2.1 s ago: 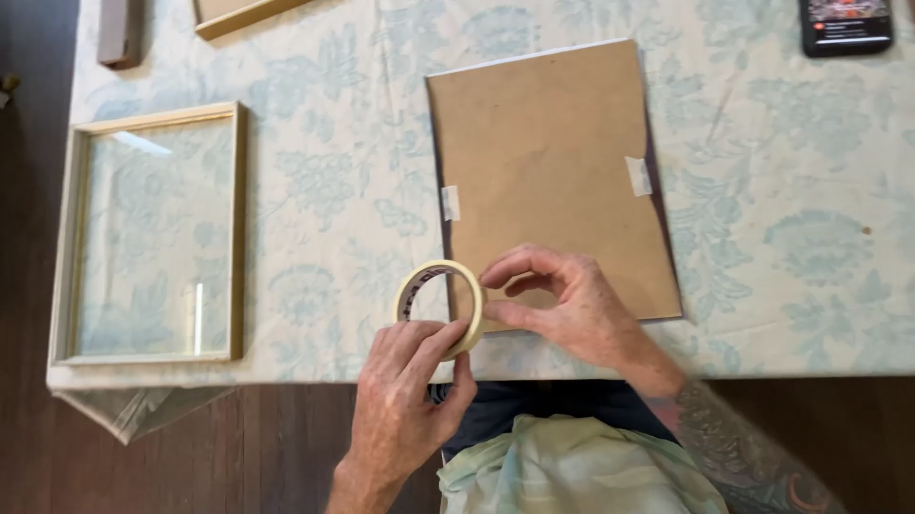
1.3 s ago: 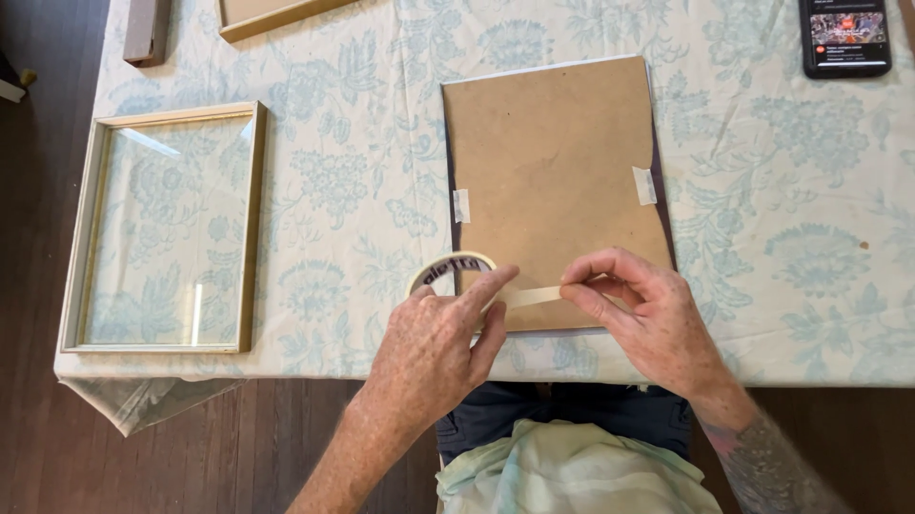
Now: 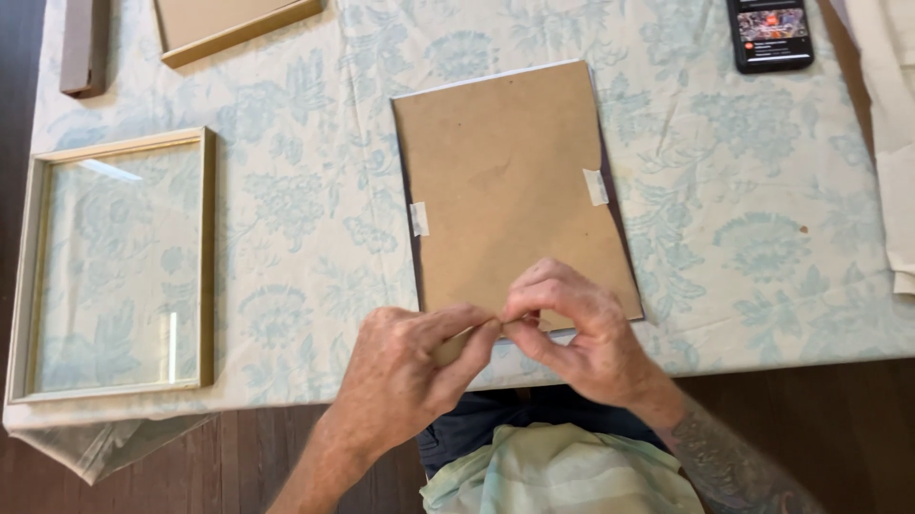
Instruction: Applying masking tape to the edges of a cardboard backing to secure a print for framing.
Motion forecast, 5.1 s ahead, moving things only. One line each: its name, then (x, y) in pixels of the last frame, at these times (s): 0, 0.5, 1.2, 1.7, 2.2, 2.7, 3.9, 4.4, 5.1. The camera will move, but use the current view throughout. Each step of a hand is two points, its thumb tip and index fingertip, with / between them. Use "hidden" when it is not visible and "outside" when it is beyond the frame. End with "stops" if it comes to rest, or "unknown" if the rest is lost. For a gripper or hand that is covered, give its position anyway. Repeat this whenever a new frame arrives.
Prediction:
roll of masking tape: (450, 347) (340, 277) (317, 287) stops
short strip of masking tape: (510, 318) hidden hidden (537, 369) (535, 359) (536, 362) (537, 361) (535, 315) (661, 235)
left hand: (494, 330)/(499, 326) (386, 281)/(383, 277) (382, 299)/(349, 258) (516, 368)/(521, 371) (511, 365)/(517, 363) (479, 342)/(494, 324) (494, 343)/(496, 353) (503, 333)/(511, 335) (452, 369)/(408, 310)
right hand: (505, 324)/(504, 319) (561, 342)/(566, 332) (597, 361)/(600, 345) (546, 375)/(544, 370) (556, 364)/(548, 360) (560, 367)/(548, 362) (562, 365)/(548, 358) (557, 341)/(547, 314) (625, 334)/(667, 251)

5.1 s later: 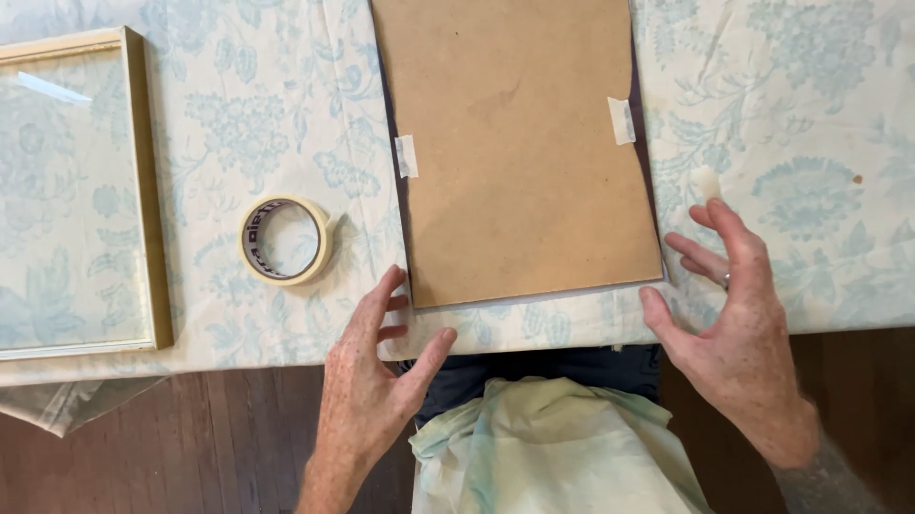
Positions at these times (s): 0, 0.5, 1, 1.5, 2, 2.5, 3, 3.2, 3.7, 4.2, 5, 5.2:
short strip of masking tape: (706, 184) (676, 236) (649, 281) (538, 318) (538, 314) (532, 310) stops
left hand: (447, 336)/(395, 266) (409, 320)/(383, 267) (394, 303)/(377, 257) (397, 302)/(383, 263) (394, 298)/(387, 266) (396, 297)/(391, 270) (396, 298)/(391, 271) (397, 298)/(392, 271) (397, 297)/(392, 272) (396, 296)/(390, 271) (398, 296)/(398, 271) (403, 296)/(398, 266)
right hand: (647, 298)/(712, 205) (669, 297)/(743, 193) (666, 332)/(684, 293) (579, 329)/(553, 318) (567, 325)/(557, 326) (569, 319)/(553, 319) (568, 317)/(550, 317) (571, 317)/(550, 317) (562, 322)/(548, 320) (565, 318)/(551, 319) stops

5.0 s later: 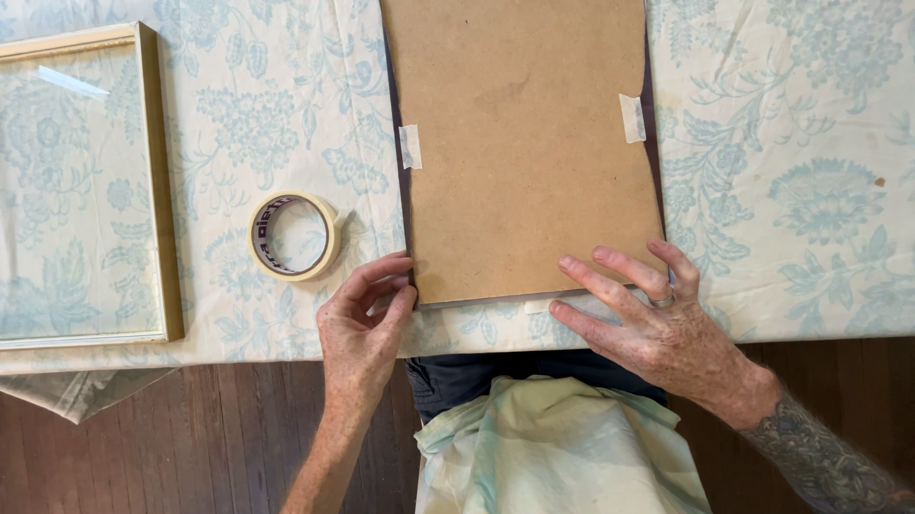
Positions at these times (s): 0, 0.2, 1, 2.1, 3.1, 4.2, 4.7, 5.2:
left hand: (409, 290)/(409, 265) (414, 290)/(409, 261) (546, 337)/(533, 298) (546, 331)/(534, 296) (534, 301)/(536, 296) (523, 294)/(527, 297) (530, 299)/(524, 301) (533, 292)/(529, 303)
right hand: (583, 314)/(560, 312) (582, 314)/(560, 311) (583, 312)/(561, 305) (583, 302)/(575, 284) (556, 294)/(557, 295) (550, 281)/(559, 276) (553, 288)/(558, 281) (559, 295)/(562, 284)

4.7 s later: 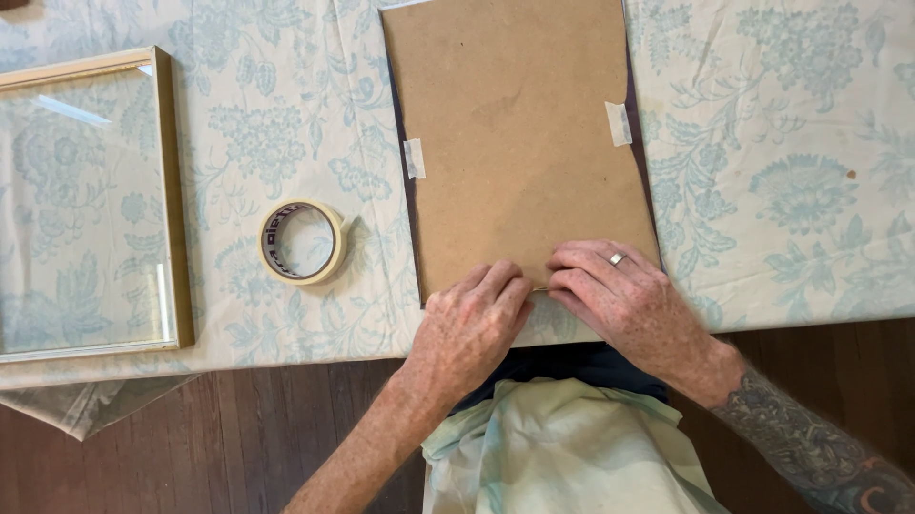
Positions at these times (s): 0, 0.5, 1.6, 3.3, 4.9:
short strip of masking tape: (540, 290) (545, 292) (533, 288) hidden (560, 302)
right hand: (548, 283)/(552, 276) (553, 288)/(556, 278) (547, 289)/(556, 276) outside unknown

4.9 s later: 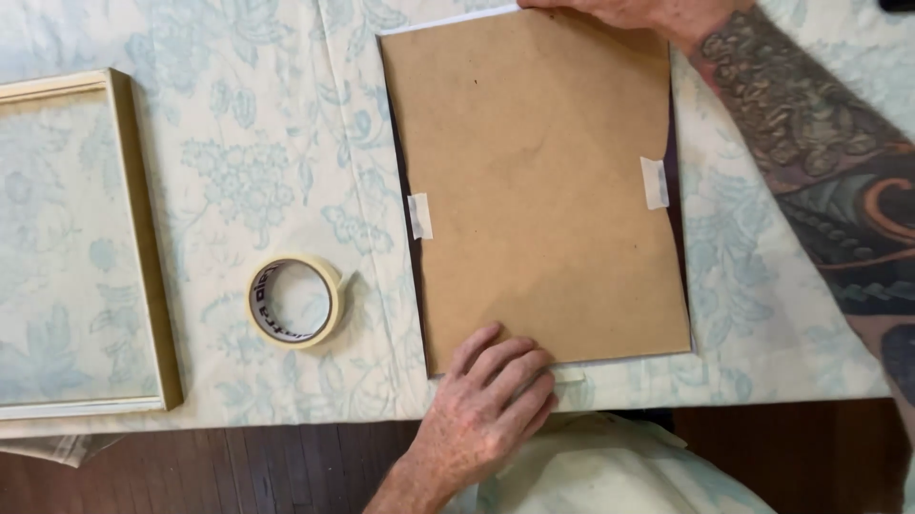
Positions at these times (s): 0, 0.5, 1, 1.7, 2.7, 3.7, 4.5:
short strip of masking tape: (568, 377) (568, 377) (568, 377) (561, 371) (558, 357) (555, 342) hidden
left hand: (559, 388)/(548, 379) (556, 390)/(550, 378) (558, 383)/(558, 361) (563, 389)/(555, 368) (547, 358)/(537, 360) (548, 344)/(538, 339) (545, 341)/(535, 336)

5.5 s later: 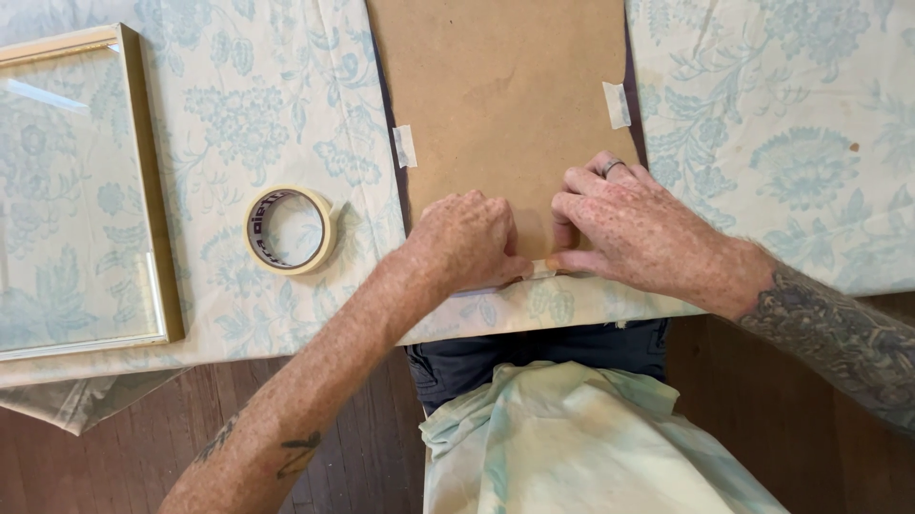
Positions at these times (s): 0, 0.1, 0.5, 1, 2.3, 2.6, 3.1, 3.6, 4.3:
cardboard backing with print: (512, 126) (512, 126) (512, 126) (512, 126) (512, 126) (520, 130) (523, 133) (526, 162) (471, 242)
short strip of masking tape: (540, 268) (540, 268) (540, 275) (549, 272) (551, 283) (551, 283) (551, 283) (551, 283) (446, 445)
left hand: (524, 257)/(507, 265) (514, 252)/(498, 262) (535, 255)/(503, 259) (529, 261)/(508, 256) (602, 359)/(581, 312) (597, 355)/(561, 307) (596, 343)/(555, 288) (582, 407)/(573, 358) (400, 373)/(377, 346)
right hand: (556, 266)/(576, 244) (558, 265)/(575, 245) (555, 269)/(570, 239) (558, 265)/(572, 235) (540, 10)/outside outside outside outside (553, 74)/(545, 56)

